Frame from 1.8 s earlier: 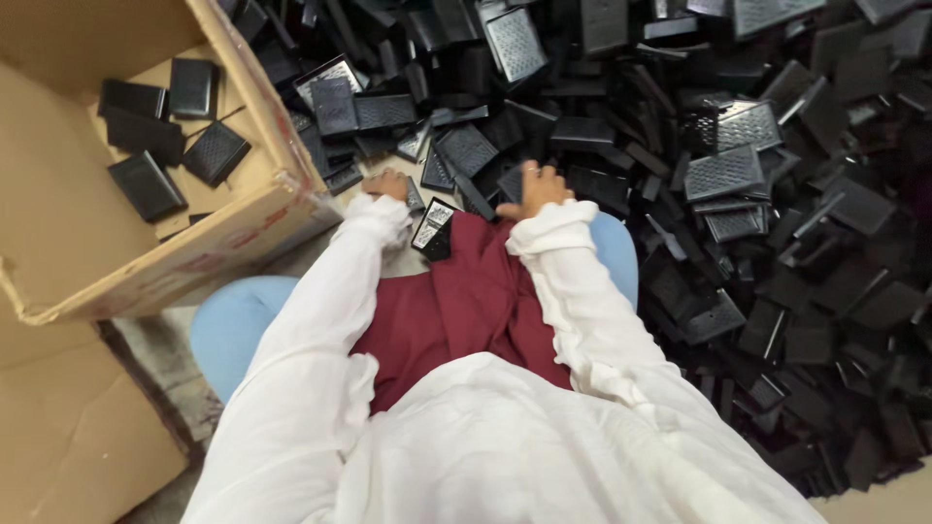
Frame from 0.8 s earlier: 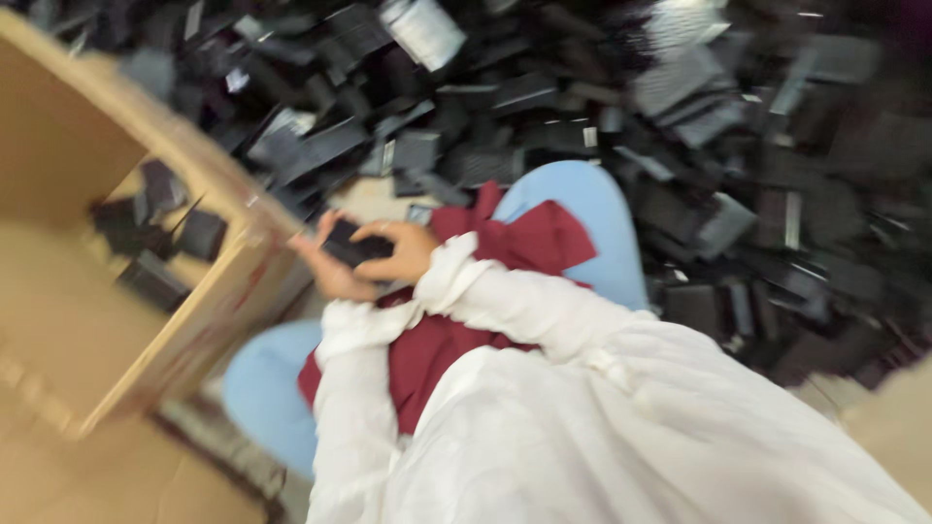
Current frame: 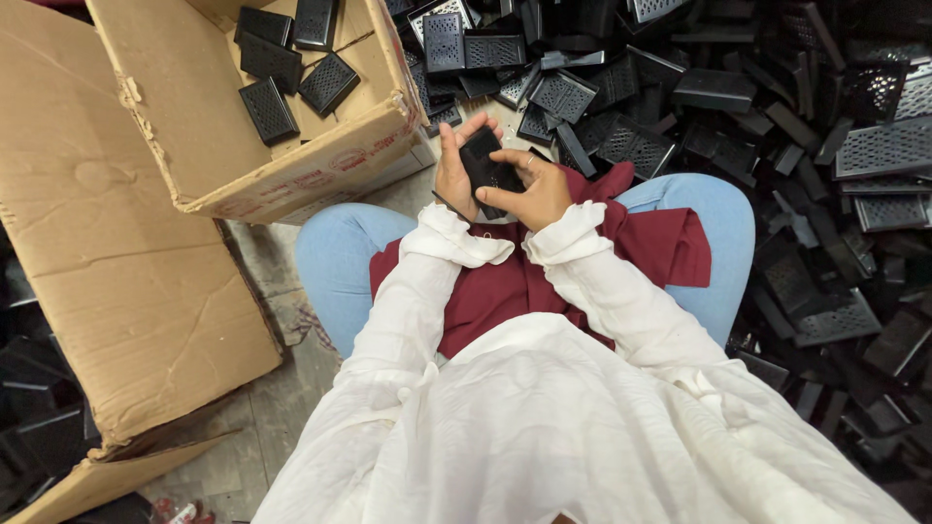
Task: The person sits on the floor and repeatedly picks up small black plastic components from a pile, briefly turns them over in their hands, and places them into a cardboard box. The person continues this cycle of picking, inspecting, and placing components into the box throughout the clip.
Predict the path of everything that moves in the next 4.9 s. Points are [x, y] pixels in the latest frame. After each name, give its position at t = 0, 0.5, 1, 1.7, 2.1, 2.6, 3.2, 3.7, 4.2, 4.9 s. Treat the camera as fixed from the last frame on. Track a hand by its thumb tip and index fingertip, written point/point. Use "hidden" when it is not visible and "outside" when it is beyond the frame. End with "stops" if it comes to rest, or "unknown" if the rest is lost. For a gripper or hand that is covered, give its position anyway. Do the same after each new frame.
black perforated plastic case: [489, 169] [472, 155] [363, 8] [333, 86] stops
black perforated plastic case: hidden hidden [517, 134] [436, 80] [405, 78] [443, 113] [459, 129] [442, 112] outside [238, 50]
left hand: [440, 130]/[484, 116] [457, 119]/[464, 89] outside [411, 37]/[422, 43] [389, 14]/[405, 22] [436, 66]/[454, 78] [400, 88]/[450, 84] [445, 100]/[442, 66] [359, 5]/[363, 3] [455, 95]/[462, 103]
right hand: [484, 196]/[491, 157] [502, 159]/[497, 141] [552, 59]/[556, 48] [414, 51]/[416, 59] outside [440, 128]/[451, 96] [457, 156]/[467, 123] [471, 127]/[472, 100] [488, 97]/[493, 86] [458, 132]/[452, 134]

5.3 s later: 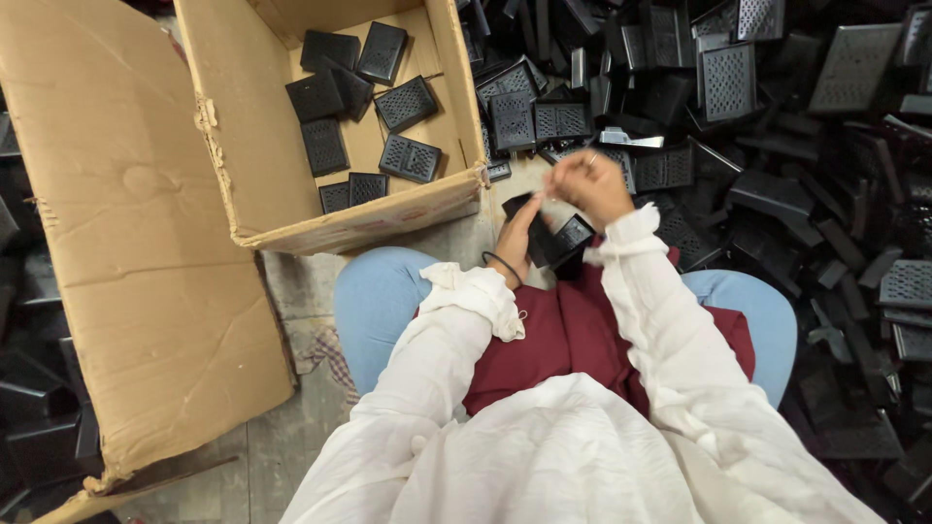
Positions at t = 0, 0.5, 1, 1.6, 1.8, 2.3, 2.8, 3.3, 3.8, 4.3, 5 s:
black perforated plastic case: [530, 226] [519, 235] [573, 252] [567, 291] [567, 292] [560, 280] hidden hidden hidden hidden hidden
black perforated plastic case: hidden hidden hidden hidden hidden hidden hidden [577, 257] [558, 229] [528, 202] [548, 249]
left hand: [532, 198]/[541, 197] [517, 198]/[508, 192] [570, 238]/[571, 235] [514, 231]/[567, 230] [534, 241]/[570, 234] [557, 254]/[568, 233] [494, 184]/[506, 187] [588, 266]/[581, 248] [602, 261]/[561, 244] [571, 271]/[587, 219] [575, 229]/[586, 244]
right hand: [553, 177]/[551, 169] [507, 197]/[507, 183] [576, 278]/[610, 239] [557, 323]/[577, 284] [550, 323]/[573, 278] [587, 289]/[582, 274] [593, 324]/[593, 300] [674, 261]/[680, 246] [691, 231]/[705, 215] [624, 224]/[626, 203] [677, 204]/[693, 179]

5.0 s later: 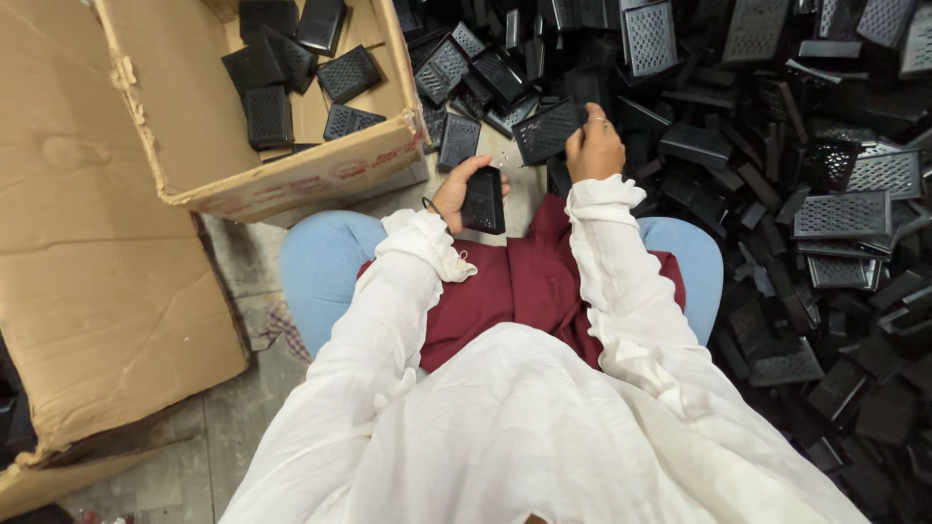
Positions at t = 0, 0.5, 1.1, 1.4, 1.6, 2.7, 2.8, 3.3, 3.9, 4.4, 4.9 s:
black perforated plastic case: [484, 199] [496, 201] [501, 169] [491, 177] [495, 181] [283, 71] [258, 58] stops
black perforated plastic case: hidden hidden hidden hidden hidden [487, 222] [489, 222] [474, 198] [480, 204] [486, 205] [479, 194]
left hand: [485, 155]/[499, 172] [480, 153]/[496, 170] [442, 140]/[484, 135] [429, 148]/[479, 137] [441, 146]/[485, 140] [328, 70]/[249, 45] [420, 122]/[379, 95] [480, 158]/[474, 153] [478, 141]/[486, 153] [487, 179]/[506, 188] [444, 166]/[483, 166]
right hand: [576, 126]/[587, 99] [524, 182]/[524, 170] [493, 194]/[509, 167] [481, 213]/[492, 184] [479, 207]/[491, 178] [504, 237]/[490, 223] [505, 236]/[491, 227] [502, 127]/[503, 123] [521, 107]/[520, 99] [492, 234]/[506, 208] [480, 241]/[490, 208]

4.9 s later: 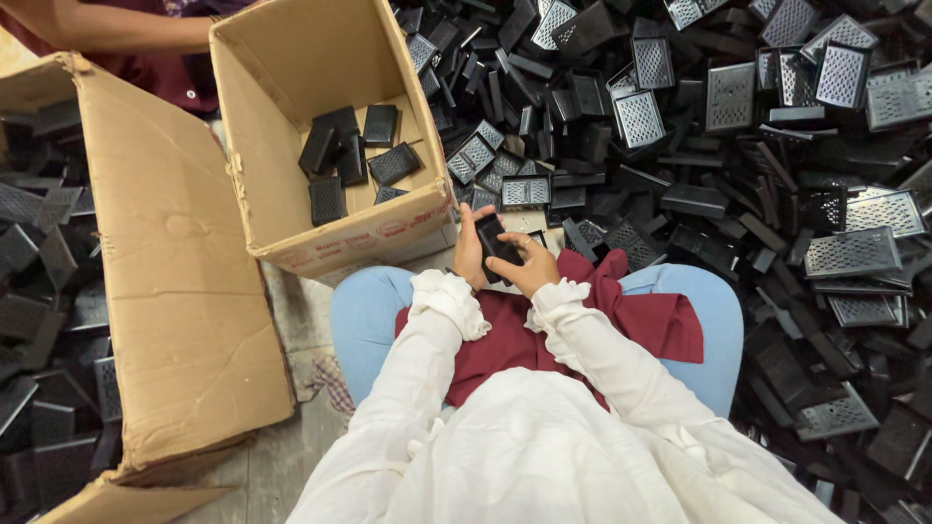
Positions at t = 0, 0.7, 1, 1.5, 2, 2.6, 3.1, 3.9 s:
black perforated plastic case: [497, 245] [489, 243] [498, 212] [334, 142] stops
left hand: [458, 203]/[490, 204] [478, 211]/[485, 199] [504, 213]/[490, 206] [472, 195]/[481, 198] [480, 183]/[489, 189] [496, 212]/[492, 203] [500, 204]/[499, 198] [498, 215]/[491, 209]
right hand: [490, 264]/[498, 238] [519, 243]/[508, 239] [538, 227]/[534, 220] [474, 213]/[474, 192] [515, 187]/[510, 171] [477, 90]/[480, 73] [421, 79]/[424, 77] [587, 163]/[584, 155]

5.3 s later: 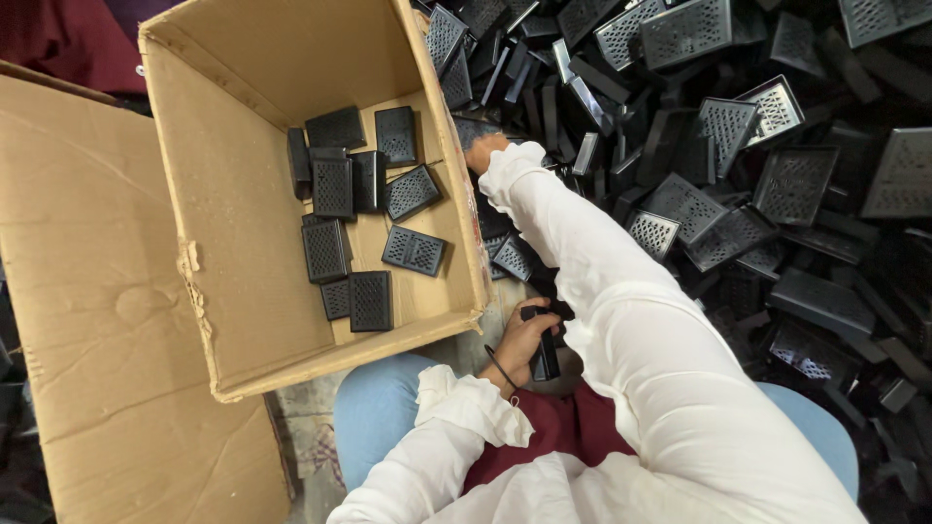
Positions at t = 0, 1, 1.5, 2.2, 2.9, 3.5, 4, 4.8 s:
black perforated plastic case: [540, 342] [548, 344] [531, 328] [534, 353] [589, 415] [581, 477] [590, 516] outside
left hand: [554, 319]/[548, 302] [567, 335]/[563, 313] [569, 349]/[565, 318] [554, 336]/[547, 315] [603, 451]/[610, 443] outside outside outside
right hand: [463, 159]/[468, 157] [448, 100]/[430, 77] unknown

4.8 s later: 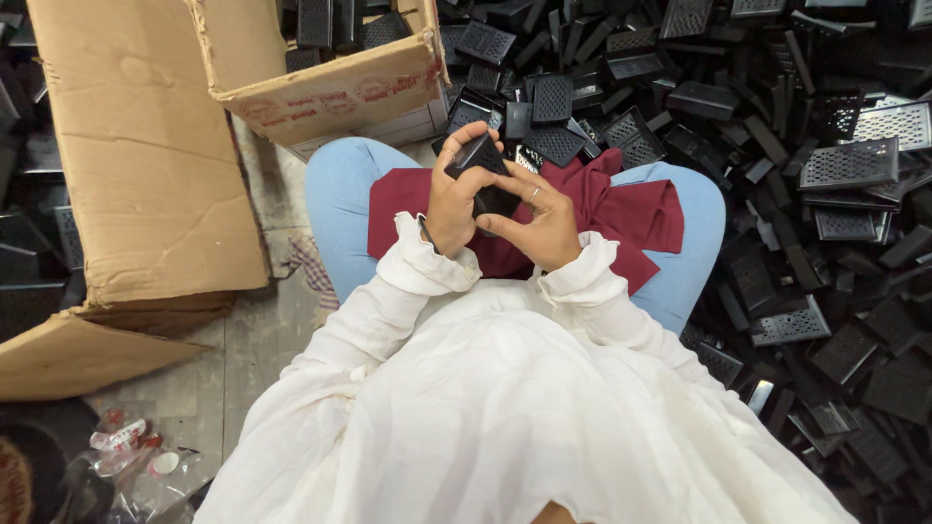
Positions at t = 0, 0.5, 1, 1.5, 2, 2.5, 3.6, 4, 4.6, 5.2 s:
black perforated plastic case: [485, 175] [495, 159] [402, 80] [314, 5] [314, 5] [314, 5] [314, 5] [314, 5] hidden hidden
black perforated plastic case: hidden hidden hidden [471, 142] [479, 124] [490, 134] [472, 123] [491, 101] hidden hidden
black plastic case half: hidden hidden hidden hidden hidden hidden hidden hidden [479, 126] [465, 106]
left hand: [489, 175]/[482, 125] [488, 165]/[488, 139] outside/[405, 3] [469, 98]/[475, 125] [475, 86]/[472, 82] [495, 100]/[496, 105] [471, 94]/[472, 70] [489, 104]/[495, 105] outside [482, 65]/[480, 60]
right hand: [488, 218]/[495, 172] [530, 179]/[522, 161] [522, 121]/[520, 110] [492, 144]/[491, 132] [540, 150]/[544, 125] [497, 127]/[525, 102] [493, 135]/[497, 112] [519, 122]/[520, 114] [473, 139]/[480, 129] [492, 71]/[493, 84]

